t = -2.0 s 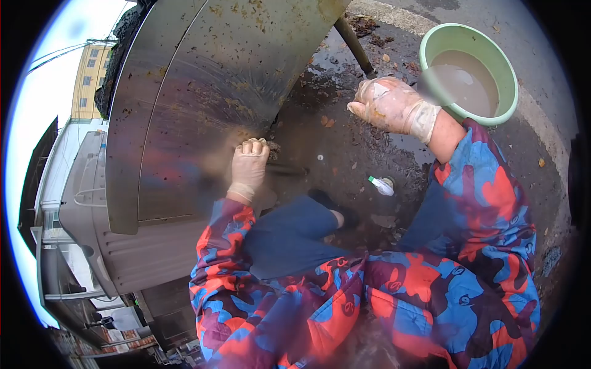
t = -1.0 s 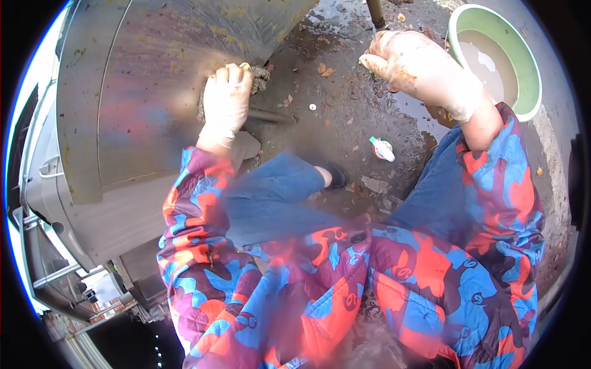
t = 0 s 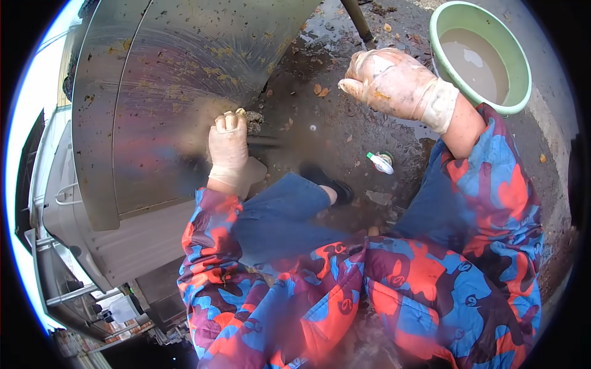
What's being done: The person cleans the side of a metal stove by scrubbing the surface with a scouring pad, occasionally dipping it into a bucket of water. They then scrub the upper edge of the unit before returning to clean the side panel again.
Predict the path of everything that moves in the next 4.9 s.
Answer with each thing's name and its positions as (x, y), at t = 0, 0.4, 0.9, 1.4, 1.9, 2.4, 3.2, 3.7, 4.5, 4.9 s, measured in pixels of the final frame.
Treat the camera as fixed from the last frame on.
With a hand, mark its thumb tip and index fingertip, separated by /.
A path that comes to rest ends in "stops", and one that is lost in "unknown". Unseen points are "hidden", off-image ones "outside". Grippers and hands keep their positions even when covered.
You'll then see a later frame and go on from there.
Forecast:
steel wool scouring pad: (252, 121) (253, 121) (249, 115) (241, 109) (230, 80) (236, 73) (258, 81) (254, 83) (207, 51) (247, 64)
left hand: (235, 130)/(238, 111) (236, 132)/(238, 112) (230, 125)/(234, 103) (223, 117)/(226, 95) (212, 91)/(213, 66) (219, 84)/(219, 64) (241, 84)/(240, 69) (238, 90)/(238, 72) (194, 66)/(188, 49) (232, 74)/(231, 56)
right hand: (349, 85)/(363, 82) (346, 86)/(360, 83) (347, 84)/(361, 82) (349, 84)/(362, 80) (346, 83)/(360, 81) (358, 81)/(370, 79) (346, 80)/(358, 80) (354, 78)/(362, 80) (357, 76)/(375, 76) (356, 79)/(372, 78)

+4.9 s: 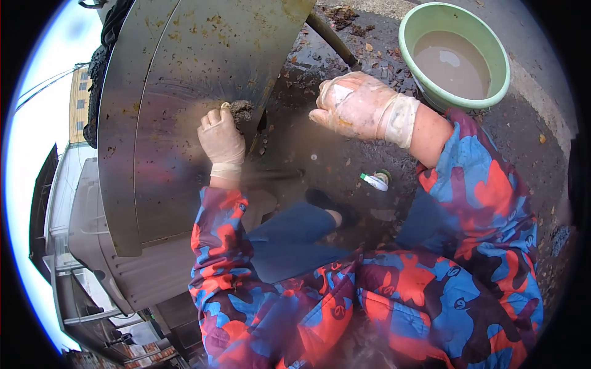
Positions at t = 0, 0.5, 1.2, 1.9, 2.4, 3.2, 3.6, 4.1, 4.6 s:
steel wool scouring pad: (239, 112) (228, 103) (222, 95) (259, 109) (252, 108) (270, 144) (280, 161) (285, 170) (234, 111)
left hand: (228, 122)/(225, 106) (217, 116)/(213, 103) (214, 108)/(208, 98) (245, 112)/(242, 101) (238, 113)/(235, 101) (258, 149)/(257, 138) (272, 154)/(268, 135) (263, 152)/(259, 135) (227, 171)/(229, 158)
right hand: (323, 117)/(339, 112) (322, 116)/(341, 110) (321, 113)/(343, 108) (318, 114)/(337, 107) (322, 113)/(342, 107) (327, 106)/(344, 102) (299, 140)/(296, 115) (278, 160)/(269, 127) (234, 114)/(231, 85)

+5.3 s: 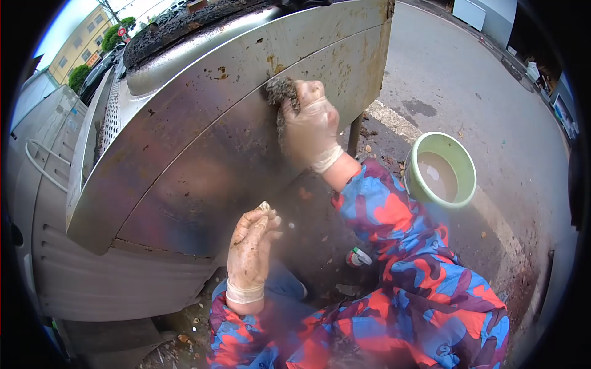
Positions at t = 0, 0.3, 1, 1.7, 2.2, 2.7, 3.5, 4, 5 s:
steel wool scouring pad: (281, 94) (260, 79) (273, 89) (310, 70) (280, 60) (276, 73) (293, 89) (284, 81) (273, 81)
left hand: (260, 221)/(263, 210) (256, 226)/(259, 215) (257, 231)/(258, 220) stops
right hand: (281, 104)/(293, 88) (269, 88)/(280, 79) (277, 84)/(289, 79) (306, 58)/(318, 54) (282, 67)/(293, 44) (274, 74)/(281, 57) (286, 67)/(291, 65) (281, 69)/(286, 64) (275, 76)/(280, 72)

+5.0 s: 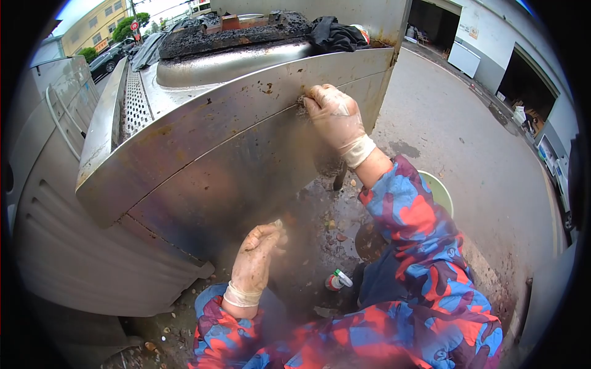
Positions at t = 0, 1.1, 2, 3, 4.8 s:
right hand: (306, 102)/(310, 100) (310, 98)/(315, 95) (304, 91)/(308, 90) (307, 87)/(313, 88) (308, 99)/(314, 97)

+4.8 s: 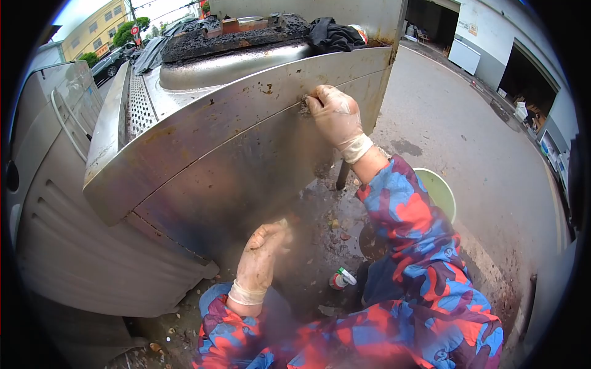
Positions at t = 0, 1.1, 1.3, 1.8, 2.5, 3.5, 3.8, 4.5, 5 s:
steel wool scouring pad: (305, 108) (299, 97) (302, 97) (306, 97) (309, 97) (279, 110) (288, 95) (307, 95) (306, 90)
right hand: (308, 99)/(314, 97) (305, 88)/(311, 88) (310, 84)/(316, 84) (307, 83)/(313, 84) (308, 83)/(312, 83) (288, 96)/(294, 95) (299, 76)/(303, 74) (307, 66)/(311, 67) (312, 60)/(317, 60)

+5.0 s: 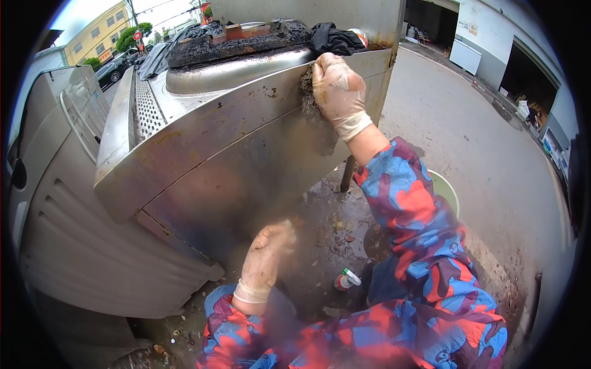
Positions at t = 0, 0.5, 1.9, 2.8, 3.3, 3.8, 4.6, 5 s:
steel wool scouring pad: (308, 94) (294, 92) (304, 90) (303, 88) (316, 91) (289, 95) (328, 194) (308, 145)
right hand: (313, 65)/(318, 65) (304, 74)/(308, 73) (306, 73)/(311, 72) (309, 70)/(314, 71) (315, 71)/(320, 70) (298, 77)/(302, 76) (328, 171)/(328, 168) (366, 164)/(360, 160)

